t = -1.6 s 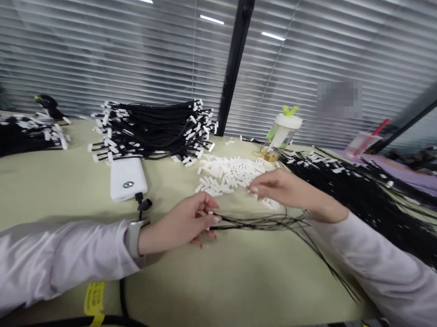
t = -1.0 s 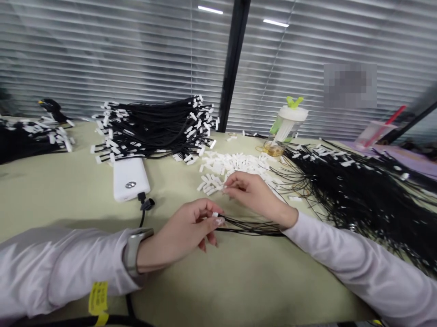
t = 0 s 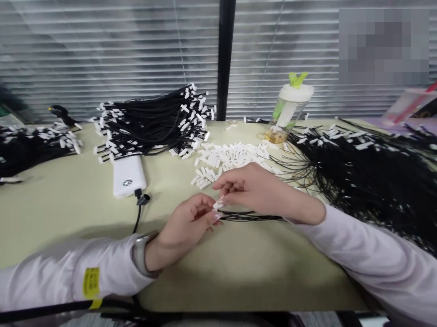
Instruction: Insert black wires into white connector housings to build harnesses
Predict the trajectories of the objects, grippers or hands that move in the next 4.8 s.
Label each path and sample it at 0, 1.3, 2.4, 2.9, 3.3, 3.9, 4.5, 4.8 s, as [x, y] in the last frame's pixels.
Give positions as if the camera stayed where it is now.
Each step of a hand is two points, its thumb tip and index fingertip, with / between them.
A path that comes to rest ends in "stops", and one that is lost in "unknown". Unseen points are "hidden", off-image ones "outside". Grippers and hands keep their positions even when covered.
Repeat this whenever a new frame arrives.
black wire bundle with white connector: [246, 217] [240, 232] [254, 223] [243, 226] [241, 227] [240, 229] [241, 229] [241, 232]
left hand: [221, 212]/[218, 211] [221, 213]/[213, 223] [218, 206]/[212, 219] [217, 206]/[213, 218] [219, 208]/[213, 220] stops
right hand: [226, 199]/[214, 195] [227, 217]/[236, 232] [317, 142]/[317, 113] [239, 196]/[237, 200] [239, 198]/[233, 201] [238, 204]/[234, 204] stops

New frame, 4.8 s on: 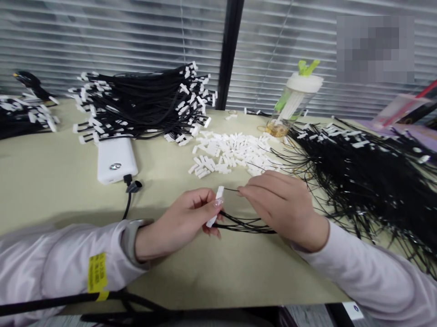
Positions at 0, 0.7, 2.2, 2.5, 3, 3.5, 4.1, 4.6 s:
black wire bundle with white connector: [249, 225] [254, 217] [250, 216] [261, 214] [253, 217] [253, 221] [254, 234] [257, 245]
small white connector housing: [220, 193] [212, 186] [217, 188] [214, 185] [216, 187] [219, 193] [222, 201] [225, 211]
left hand: [226, 201]/[218, 215] [219, 195]/[217, 206] [225, 197]/[216, 209] [222, 194]/[214, 206] [225, 195]/[217, 207] [227, 202]/[218, 213] [229, 213]/[221, 224] [229, 222]/[219, 233]
right hand: [246, 195]/[242, 195] [253, 172]/[252, 165] unknown

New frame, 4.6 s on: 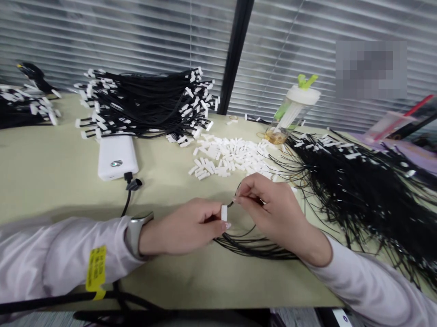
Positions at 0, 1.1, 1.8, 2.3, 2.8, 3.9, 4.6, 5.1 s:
black wire bundle with white connector: [254, 246] [249, 244] [253, 211] [245, 215] [235, 212] [249, 231] [251, 236] [257, 220]
small white connector housing: [224, 213] [223, 205] [205, 178] [212, 186] [214, 188] [215, 193] [217, 197] [215, 189]
left hand: [228, 223]/[218, 234] [229, 215]/[221, 226] [215, 186]/[212, 195] [224, 194]/[217, 205] [225, 197]/[220, 205] [223, 202]/[219, 211] [225, 205]/[220, 214] [225, 199]/[218, 206]
right hand: [243, 200]/[242, 199] [239, 204]/[234, 198] [267, 190]/[281, 201] [234, 203]/[236, 219] [236, 207]/[238, 213] [231, 211]/[232, 223] [230, 215]/[229, 226] [272, 185]/[263, 185]

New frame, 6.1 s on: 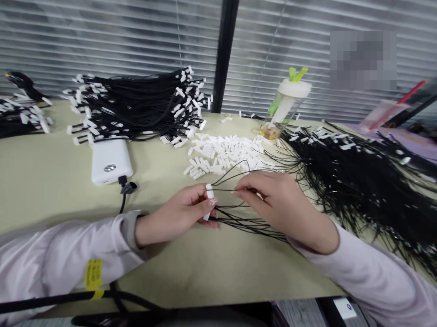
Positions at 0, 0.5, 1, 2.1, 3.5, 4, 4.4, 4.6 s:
black wire bundle with white connector: [251, 222] [251, 223] [250, 227] [250, 230] [249, 232] [249, 233] [249, 239] [249, 243]
left hand: [220, 201]/[216, 208] [219, 201]/[217, 209] [220, 203]/[219, 212] [220, 205]/[215, 212] [220, 202]/[214, 209] [219, 202]/[213, 209] [221, 207]/[216, 216] [222, 210]/[215, 219]
right hand: [241, 191]/[237, 194] [249, 182]/[251, 192] [248, 183]/[249, 188] [250, 186]/[248, 188] [249, 190]/[247, 190] [250, 191]/[245, 192] [236, 197]/[234, 196] [235, 199]/[232, 198]

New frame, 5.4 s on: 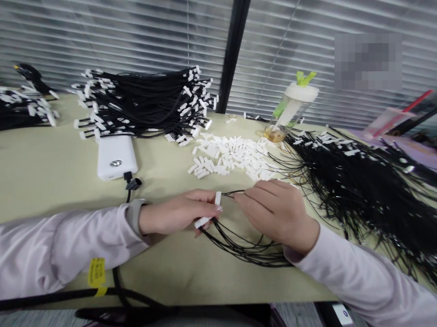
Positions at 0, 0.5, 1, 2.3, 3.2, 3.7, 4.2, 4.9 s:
black wire bundle with white connector: [250, 249] [251, 250] [250, 250] [234, 211] [259, 212] [248, 220] [249, 223] [249, 225]
small white connector housing: [218, 198] [219, 199] [218, 201] [214, 188] [213, 186] [217, 191] [219, 193] [220, 195]
left hand: [224, 210]/[217, 217] [225, 211]/[218, 220] [225, 212]/[216, 222] [222, 197]/[217, 208] [222, 195]/[217, 206] [222, 201]/[218, 211] [223, 203]/[219, 213] [224, 204]/[219, 215]
right hand: [241, 202]/[238, 202] [236, 202]/[236, 203] [235, 203]/[233, 203] [237, 206]/[241, 212] [282, 166]/[271, 148] [239, 190]/[234, 197] [239, 190]/[236, 199] [240, 193]/[237, 200]

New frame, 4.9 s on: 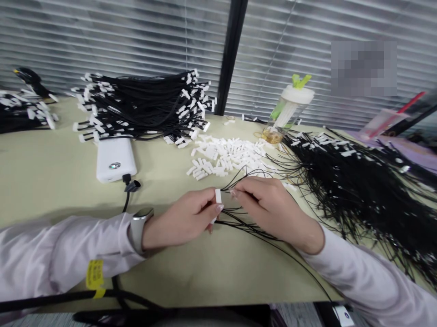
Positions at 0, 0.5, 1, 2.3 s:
black wire bundle with white connector: [247, 225] [249, 229] [247, 231] [253, 201]
small white connector housing: [218, 196] [220, 199] [220, 200] [207, 179]
left hand: [222, 205]/[218, 216] [223, 208]/[217, 220] [223, 208]/[217, 221] [216, 186]/[213, 197]
right hand: [238, 194]/[235, 201] [238, 193]/[237, 202] [233, 198]/[233, 205] [293, 157]/[286, 153]

